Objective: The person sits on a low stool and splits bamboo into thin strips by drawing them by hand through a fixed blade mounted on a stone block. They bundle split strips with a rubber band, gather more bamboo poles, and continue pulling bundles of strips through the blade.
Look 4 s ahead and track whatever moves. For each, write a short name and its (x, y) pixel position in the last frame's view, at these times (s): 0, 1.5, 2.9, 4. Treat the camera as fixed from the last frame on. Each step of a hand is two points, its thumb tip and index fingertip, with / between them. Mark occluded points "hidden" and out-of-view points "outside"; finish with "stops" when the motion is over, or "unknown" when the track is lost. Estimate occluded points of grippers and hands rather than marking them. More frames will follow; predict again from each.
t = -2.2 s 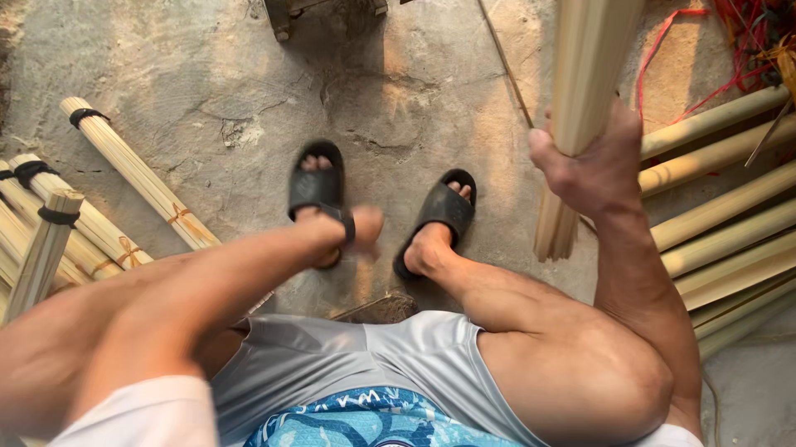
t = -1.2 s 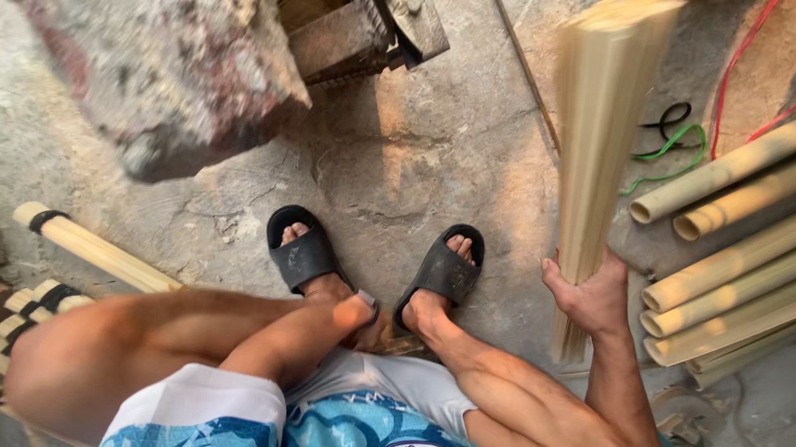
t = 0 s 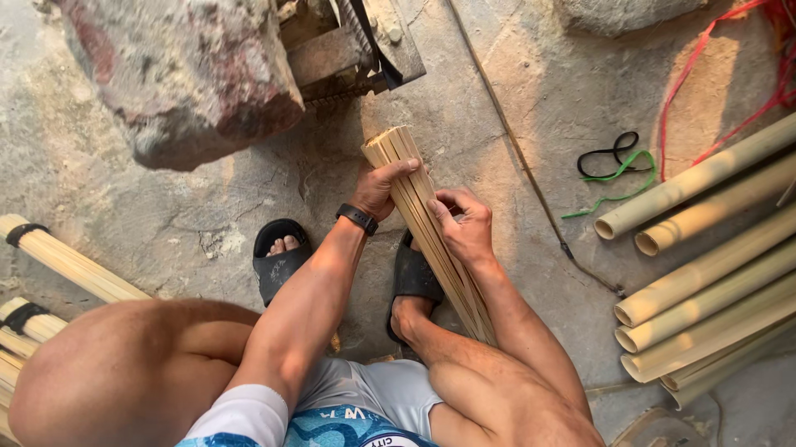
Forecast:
bundle of split bamboo strips: (432, 233) (425, 216) (424, 209) (424, 208)
thin bamboo strip: hidden (435, 162) (433, 139) (426, 139)
left hand: (413, 161)/(415, 151) (388, 134)/(384, 128) (393, 133)/(391, 127) (396, 132)/(390, 120)
right hand: (434, 202)/(435, 195) (428, 149)/(432, 149) (425, 133)/(423, 124) (417, 125)/(417, 120)

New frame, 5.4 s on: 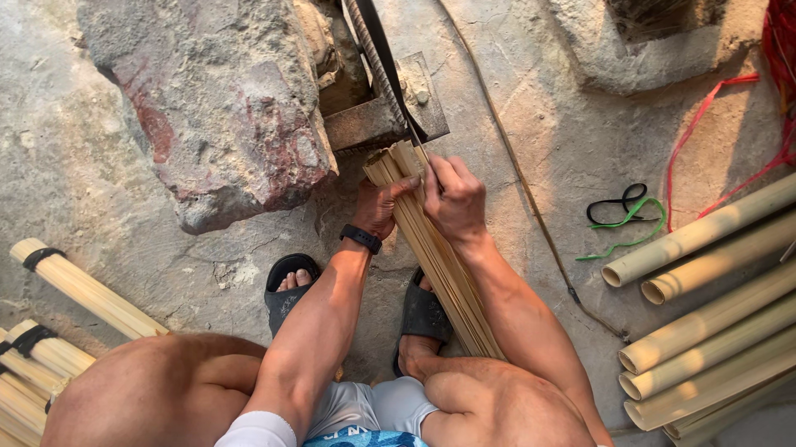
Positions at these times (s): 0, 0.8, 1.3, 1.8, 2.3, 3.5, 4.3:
thin bamboo strip: (442, 184) (434, 176) (510, 266) (510, 266) (510, 266) hidden hidden
right hand: (430, 166)/(429, 155) (422, 155)/(425, 149) (446, 195)/(445, 189) (431, 171)/(431, 166) (439, 185)/(439, 173) (423, 155)/(423, 153) (427, 160)/(427, 152)

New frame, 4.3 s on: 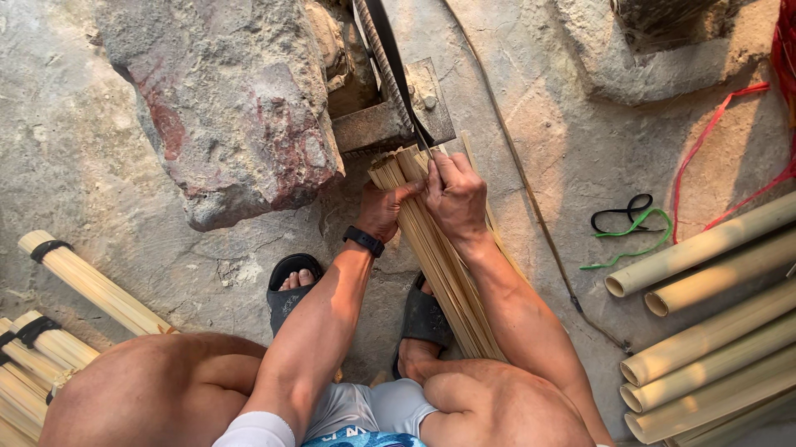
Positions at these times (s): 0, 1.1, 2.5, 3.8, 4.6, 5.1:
right hand: (433, 166)/(434, 158) (453, 211)/(462, 197) (429, 161)/(431, 159) (429, 170)/(431, 165) (430, 171)/(432, 174) (434, 174)/(434, 176)

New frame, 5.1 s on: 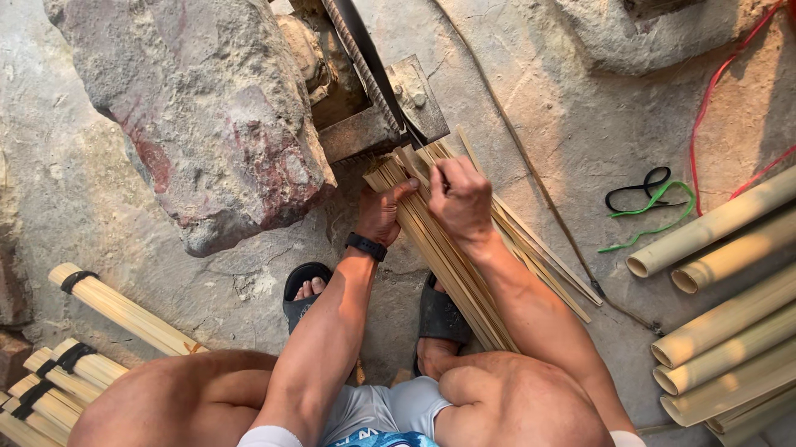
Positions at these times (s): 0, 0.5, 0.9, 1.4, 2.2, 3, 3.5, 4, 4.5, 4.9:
left hand: (415, 183)/(411, 171) (419, 180)/(416, 170) (415, 182)/(410, 168) (422, 182)/(421, 170) (422, 180)/(422, 168) (420, 181)/(420, 170) (417, 179)/(413, 167) (420, 181)/(419, 167) (422, 179)/(428, 169) (415, 176)/(412, 165)
right hand: (435, 167)/(435, 169) (451, 211)/(456, 193) (422, 163)/(423, 157) (446, 202)/(443, 191) (444, 197)/(443, 191) (449, 196)/(448, 186) (442, 184)/(444, 174) (431, 166)/(429, 160) (443, 209)/(442, 202) (423, 161)/(424, 161)

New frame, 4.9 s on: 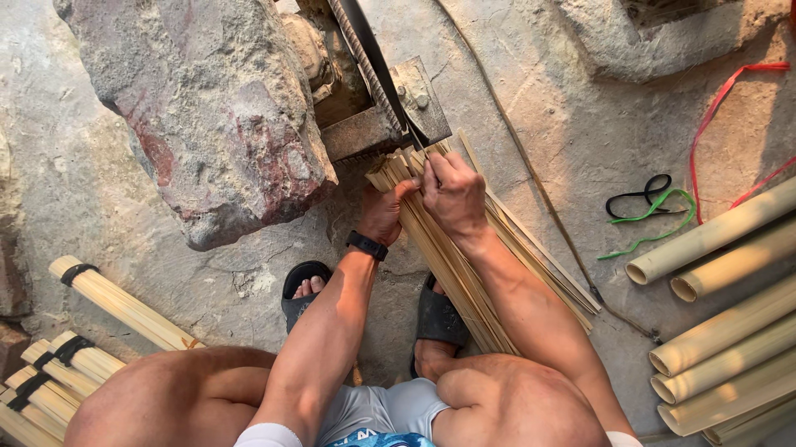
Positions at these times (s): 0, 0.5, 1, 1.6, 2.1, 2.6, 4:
bundle of split bamboo strips: (445, 258) (446, 258) (445, 258) (446, 260) (418, 270) (456, 275) (476, 260)
left hand: (417, 179)/(414, 168) (421, 177)/(427, 173) (419, 181)/(415, 167) (421, 179)/(422, 169) (383, 196)/(389, 195) (429, 171)/(423, 188) (464, 179)/(454, 198)
right hand: (426, 164)/(427, 164) (446, 214)/(448, 201) (426, 164)/(427, 154) (442, 183)/(441, 178) (433, 243)/(452, 218) outside outside

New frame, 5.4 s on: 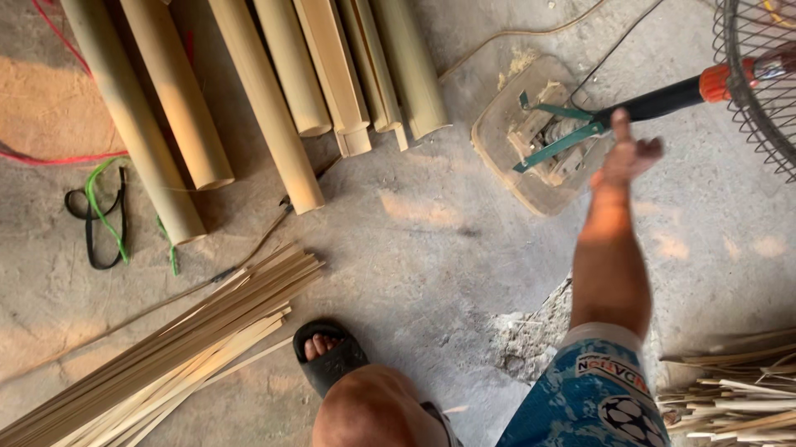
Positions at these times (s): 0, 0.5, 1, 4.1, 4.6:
red and black pedestal fan: (734, 82) (729, 110) (674, 137) (724, 125) (738, 112)
right hand: (621, 108)/(638, 119) (643, 106)/(656, 110) (575, 125)/(582, 133) outside outside

